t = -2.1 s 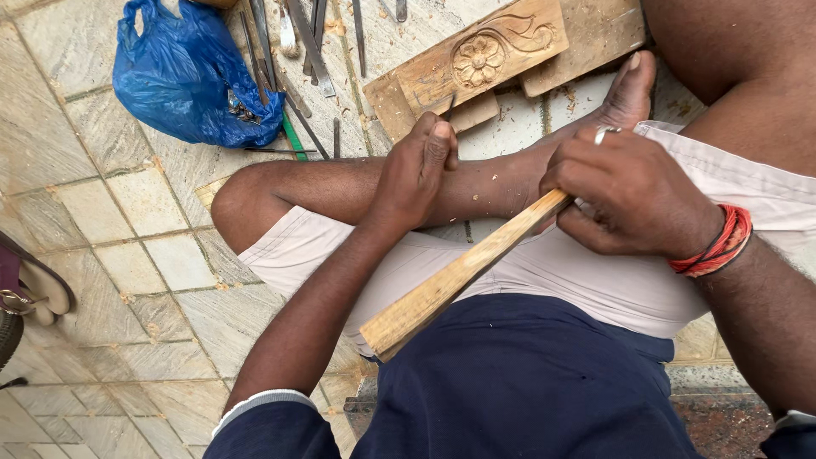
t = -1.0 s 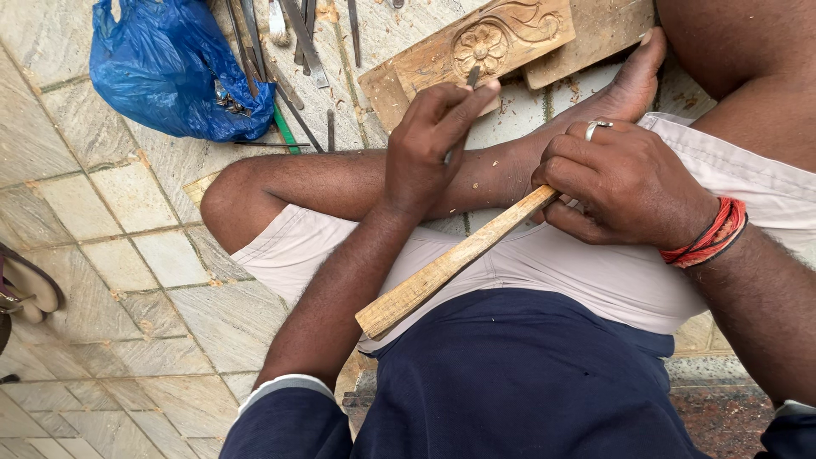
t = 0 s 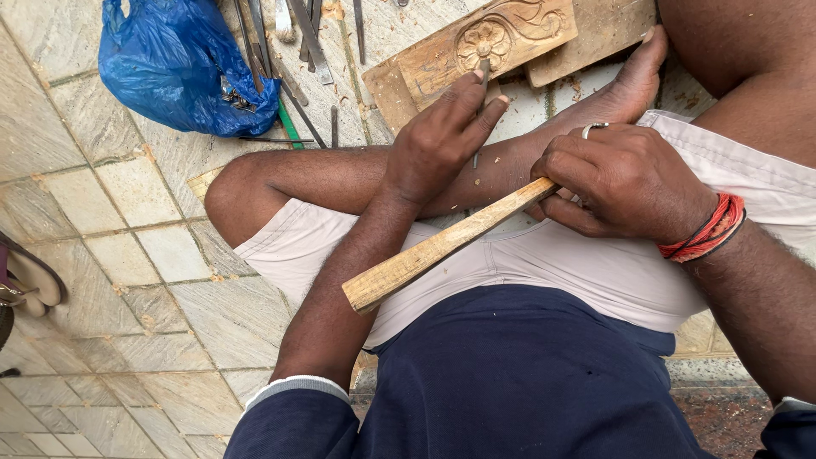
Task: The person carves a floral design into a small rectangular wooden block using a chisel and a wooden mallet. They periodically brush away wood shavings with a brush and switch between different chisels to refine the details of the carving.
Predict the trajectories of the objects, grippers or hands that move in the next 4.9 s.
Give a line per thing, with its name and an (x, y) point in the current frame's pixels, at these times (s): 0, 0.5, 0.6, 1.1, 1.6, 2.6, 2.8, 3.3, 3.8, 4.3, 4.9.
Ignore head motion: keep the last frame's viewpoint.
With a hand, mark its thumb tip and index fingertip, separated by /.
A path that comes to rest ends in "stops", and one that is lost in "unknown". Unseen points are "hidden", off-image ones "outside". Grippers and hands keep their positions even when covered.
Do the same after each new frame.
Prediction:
wooden mallet stick: (453, 242) (474, 173) (471, 190) (478, 172) (479, 149) outside outside outside outside outside outside
thin metal chisel: (481, 108) (476, 108) (474, 114) (473, 111) (473, 101) (387, 33) (249, 25) (326, 2) (334, 23) stops
left hand: (476, 116)/(498, 97) (469, 118)/(494, 100) (470, 117)/(495, 99) (469, 121)/(498, 98) (469, 94)/(484, 71) (397, 36)/outside (299, 45)/(273, 22) (348, 35)/(331, 14) (332, 130)/(319, 127) (280, 89)/(285, 92) (293, 60)/(295, 66)
right hand: (537, 206)/(554, 179) (551, 135)/(584, 140) (551, 133)/(584, 138) (561, 122)/(587, 134) (579, 129)/(599, 128) (607, 79)/outside (604, 85)/outside (592, 78)/outside (591, 85)/outside (598, 83)/outside (594, 82)/outside

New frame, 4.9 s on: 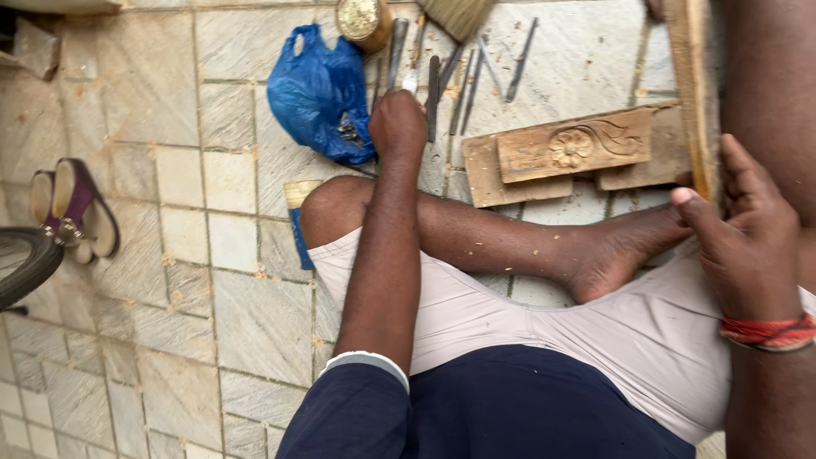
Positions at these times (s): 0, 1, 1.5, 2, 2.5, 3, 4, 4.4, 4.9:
wooden mallet stick: (692, 89) (709, 136) (712, 145) (703, 154) (689, 142) (661, 124) (656, 122) (706, 135) (652, 125)
long dark metal chisel: hidden (513, 99) (513, 106) (545, 115) (549, 117) (557, 119) (559, 117) (560, 119) (565, 122)
left hand: (411, 110)/(410, 114) (527, 155)/(523, 144) (531, 133)/(533, 125) (558, 137)/(551, 118) (561, 134)/(553, 114) (563, 135)/(554, 117) (568, 138)/(559, 118) (566, 135)/(556, 120) (568, 137)/(562, 116)
right hand: (677, 195)/(726, 138) (687, 191)/(731, 135) (690, 195)/(735, 137) (680, 194)/(724, 138) (677, 183)/(703, 124) (648, 142)/(654, 127) (649, 138)/(672, 148) (661, 135)/(679, 136) (661, 143)/(683, 146)

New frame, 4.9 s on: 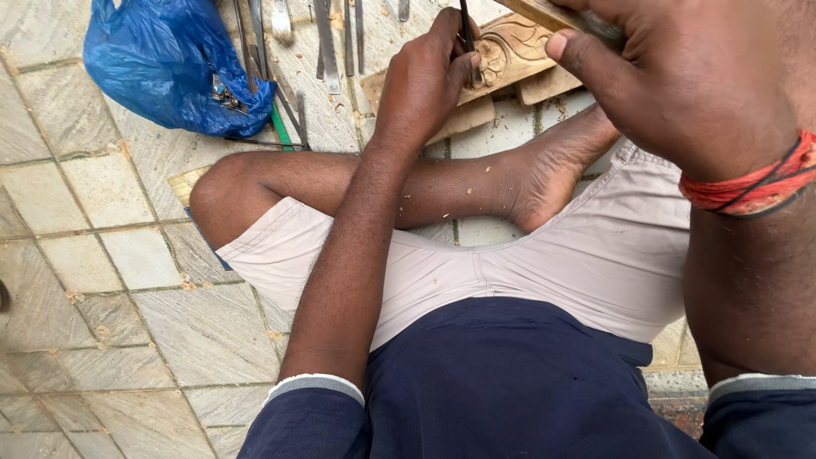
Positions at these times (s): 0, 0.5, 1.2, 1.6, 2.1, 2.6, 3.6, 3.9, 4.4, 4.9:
wooden mallet stick: (555, 15) (626, 15) (607, 14) (606, 20) (604, 20) (585, 20) (618, 37) (615, 37) (593, 31) (691, 21)
long dark metal chisel: (468, 36) (462, 31) (467, 35) (464, 31) (484, 27) (482, 27) (497, 31) (495, 31) (495, 28) (426, 40)
left hand: (476, 54)/(463, 29) (474, 54)/(458, 34) (477, 57)/(464, 38) (475, 54)/(460, 37) (489, 55)/(474, 28) (486, 58)/(471, 31) (492, 60)/(485, 29) (490, 61)/(482, 31) (492, 64)/(484, 36) (451, 72)/(443, 63)
right hand: (568, 38)/(595, 36) (581, 30)/(610, 44) (576, 41)/(604, 32) (602, 40)/(613, 24) (602, 42)/(615, 21) (600, 48)/(609, 20) (613, 72)/(625, 17) (603, 69)/(623, 25) (596, 84)/(618, 28) (675, 54)/(687, 26)

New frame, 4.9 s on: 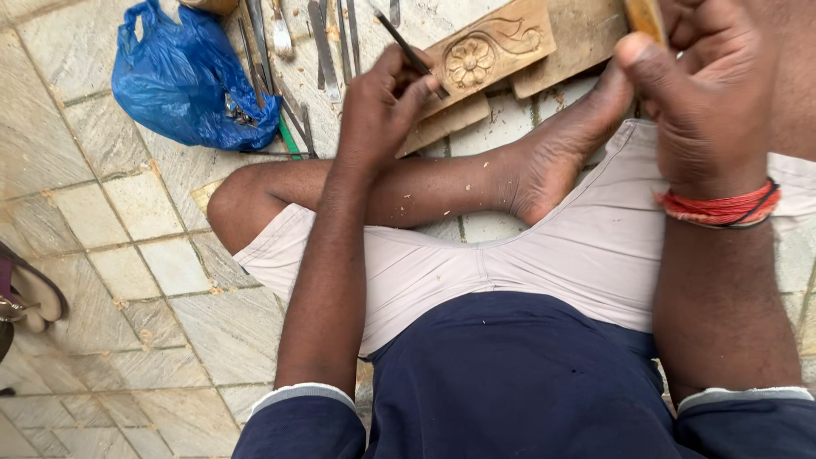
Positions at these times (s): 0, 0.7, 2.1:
wooden mallet stick: (645, 18) (628, 25) (621, 26)
long dark metal chisel: (411, 55) (452, 70) (448, 119)
left hand: (437, 83)/(429, 75) (466, 84)/(452, 67) (458, 112)/(462, 109)
right hand: (631, 50)/(645, 22) (605, 42)/outside (596, 60)/outside

